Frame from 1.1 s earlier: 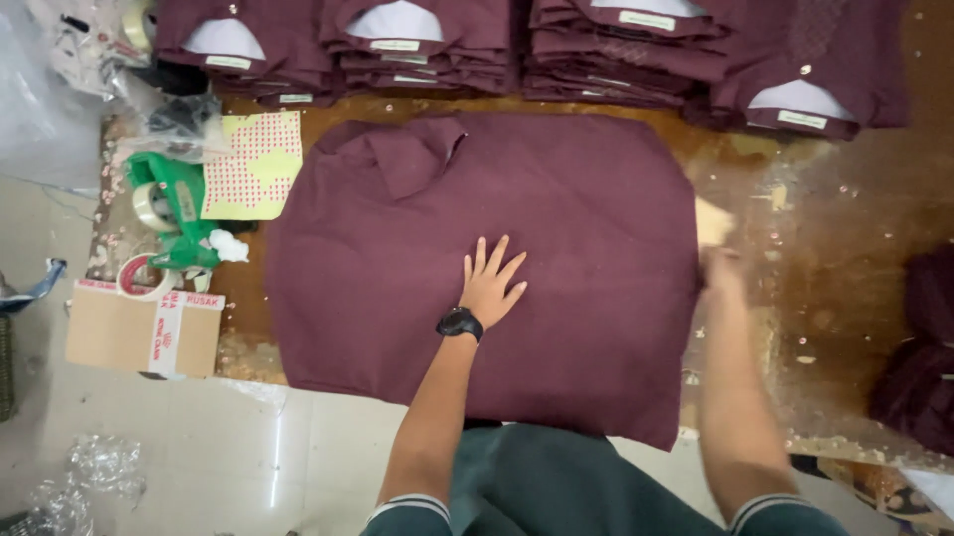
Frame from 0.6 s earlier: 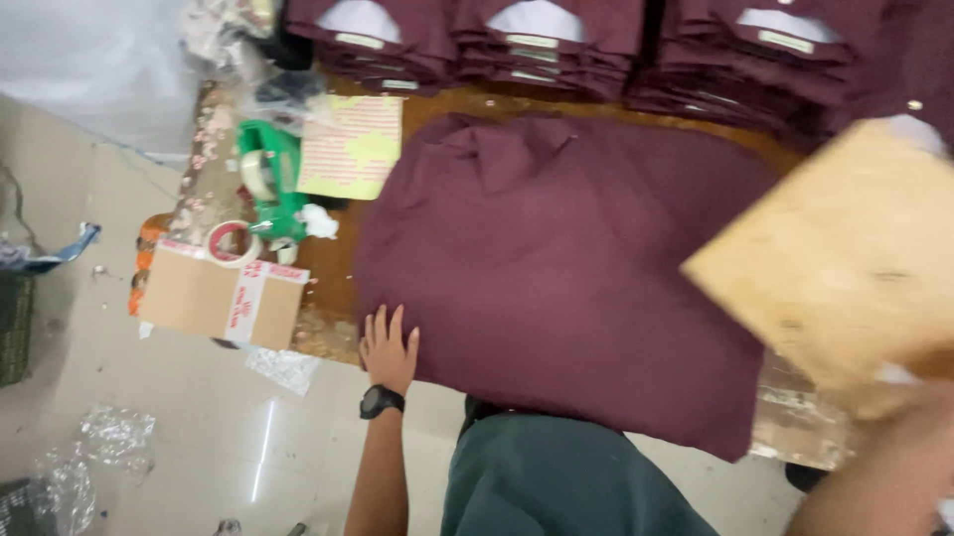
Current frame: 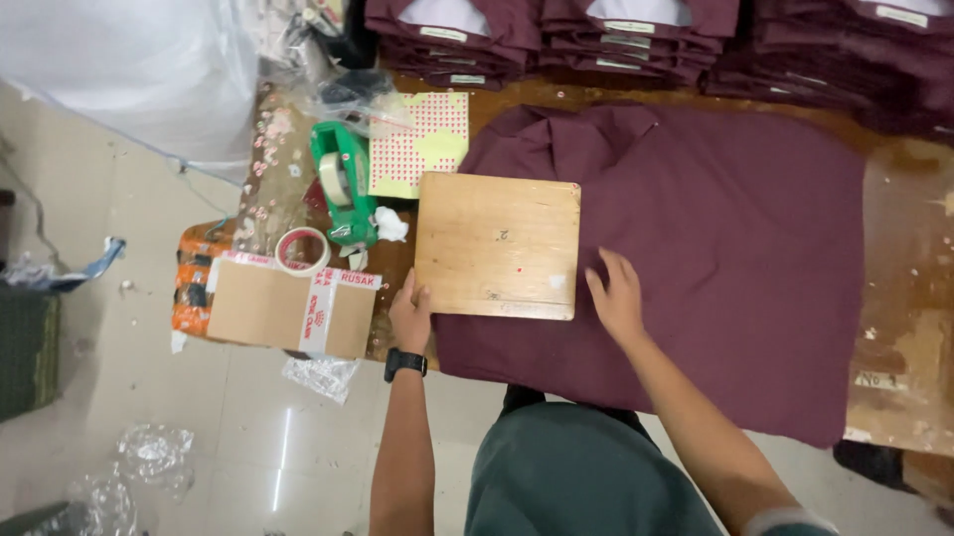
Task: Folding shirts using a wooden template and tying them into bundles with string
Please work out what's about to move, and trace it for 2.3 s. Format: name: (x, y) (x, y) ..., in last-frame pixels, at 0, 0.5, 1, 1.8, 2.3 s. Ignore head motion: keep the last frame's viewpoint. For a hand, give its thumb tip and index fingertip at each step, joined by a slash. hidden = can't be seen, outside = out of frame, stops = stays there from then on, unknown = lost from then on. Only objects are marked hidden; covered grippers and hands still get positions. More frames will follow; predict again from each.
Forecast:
wooden folding template board: (498, 246) (481, 233) stops
maroon shirt: (663, 261) (653, 260) (682, 277) (664, 233) (657, 232)
left hand: (425, 290)/(410, 271) (451, 382)/(432, 371) (486, 344)/(458, 323) (561, 238)/(556, 221) (533, 122)/(539, 111)
right hand: (591, 275)/(604, 251) (809, 435)/(786, 429) (862, 399)/(856, 395) (805, 267)/(824, 257) (785, 140)/(781, 117)

